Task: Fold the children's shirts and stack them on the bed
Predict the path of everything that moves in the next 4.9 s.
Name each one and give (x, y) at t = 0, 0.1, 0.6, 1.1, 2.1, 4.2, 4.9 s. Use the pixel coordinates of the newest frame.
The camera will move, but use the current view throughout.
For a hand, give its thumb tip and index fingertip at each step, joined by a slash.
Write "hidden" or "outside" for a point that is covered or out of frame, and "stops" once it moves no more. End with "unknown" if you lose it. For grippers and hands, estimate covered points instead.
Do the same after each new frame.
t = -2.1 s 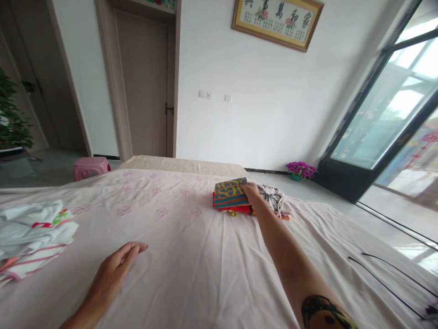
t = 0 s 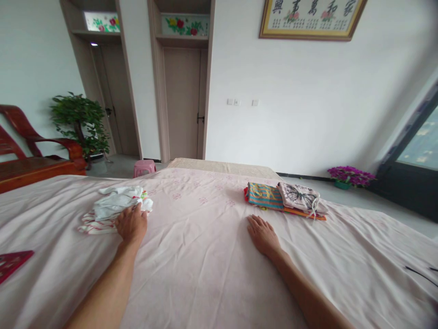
white T-shirt with CHINA print: (118, 202) (117, 201) (159, 203) (202, 216) (196, 214) (188, 178) (203, 204)
left hand: (144, 211)/(141, 205) (141, 211)/(139, 206) (184, 205)/(189, 204) (179, 217)/(180, 209) (175, 214)/(176, 221) (160, 159)/(157, 157) (169, 220)/(174, 211)
right hand: (250, 227)/(248, 218) (251, 227)/(249, 218) (251, 225)/(249, 218) (252, 226)/(249, 219) (226, 211)/(224, 213) unknown

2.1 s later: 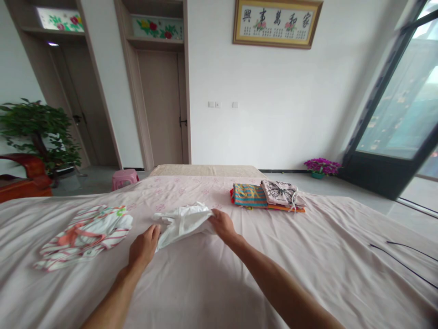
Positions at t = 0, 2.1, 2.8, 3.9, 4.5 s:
white T-shirt with CHINA print: (182, 223) (171, 186) (189, 211) (187, 221) (191, 226)
left hand: (157, 228)/(158, 235) (134, 170)/(130, 169) (150, 236)/(157, 224) (126, 250)/(139, 244) (127, 253)/(136, 253)

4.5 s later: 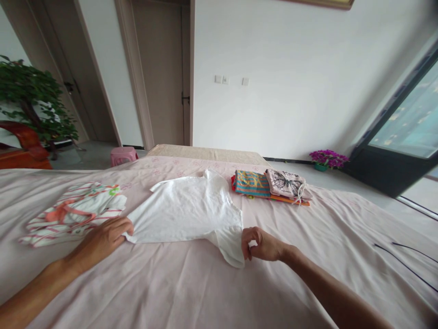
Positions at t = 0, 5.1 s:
left hand: (119, 236)/(128, 236) (191, 229)/(191, 227)
right hand: (252, 249)/(246, 256) (276, 192)/(278, 194)

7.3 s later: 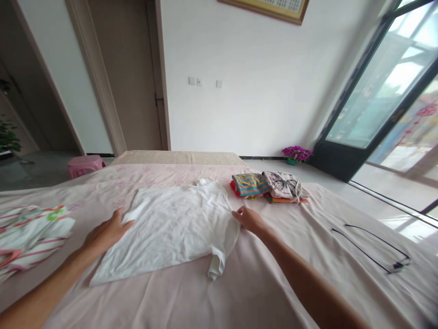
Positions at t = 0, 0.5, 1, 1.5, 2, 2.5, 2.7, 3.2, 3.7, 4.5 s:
left hand: (132, 218)/(122, 208) (123, 240)/(121, 226) (117, 248)/(116, 235) (108, 255)/(113, 242) (190, 216)/(191, 206) (150, 214)/(146, 203) (140, 212)/(135, 205) (175, 233)/(173, 218) (139, 246)/(137, 229) (138, 248)/(136, 231)
right hand: (233, 213)/(237, 214) (229, 222)/(235, 210) unknown

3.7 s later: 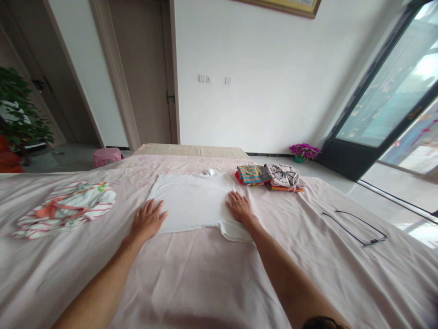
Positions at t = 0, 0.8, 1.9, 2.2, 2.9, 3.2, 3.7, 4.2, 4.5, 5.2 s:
white T-shirt with CHINA print: (194, 203) (195, 203) (185, 210) (185, 210) (185, 210) (188, 208) (188, 210) (190, 202) stops
left hand: (165, 214)/(162, 202) (164, 214)/(161, 204) (204, 214)/(208, 201) (205, 214)/(208, 201) (205, 213)/(207, 200) (206, 194)/(206, 186) (165, 180)/(161, 176) (192, 208)/(189, 198) (165, 213)/(162, 201) (172, 224)/(174, 210)
right hand: (227, 202)/(230, 194) (228, 203)/(231, 194) (220, 171)/(222, 170) unknown

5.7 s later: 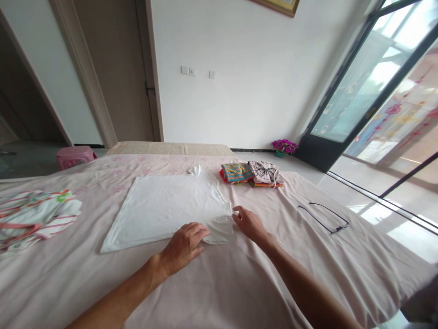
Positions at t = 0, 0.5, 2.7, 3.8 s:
white T-shirt with CHINA print: (170, 208) (170, 209) (174, 193) (173, 198)
left hand: (200, 243)/(210, 235) (194, 240)/(201, 245) (125, 206)/(127, 198) (152, 223)/(157, 211)
right hand: (235, 215)/(233, 210) (235, 235)/(228, 227) (222, 194)/(221, 187) (206, 201)/(202, 194)

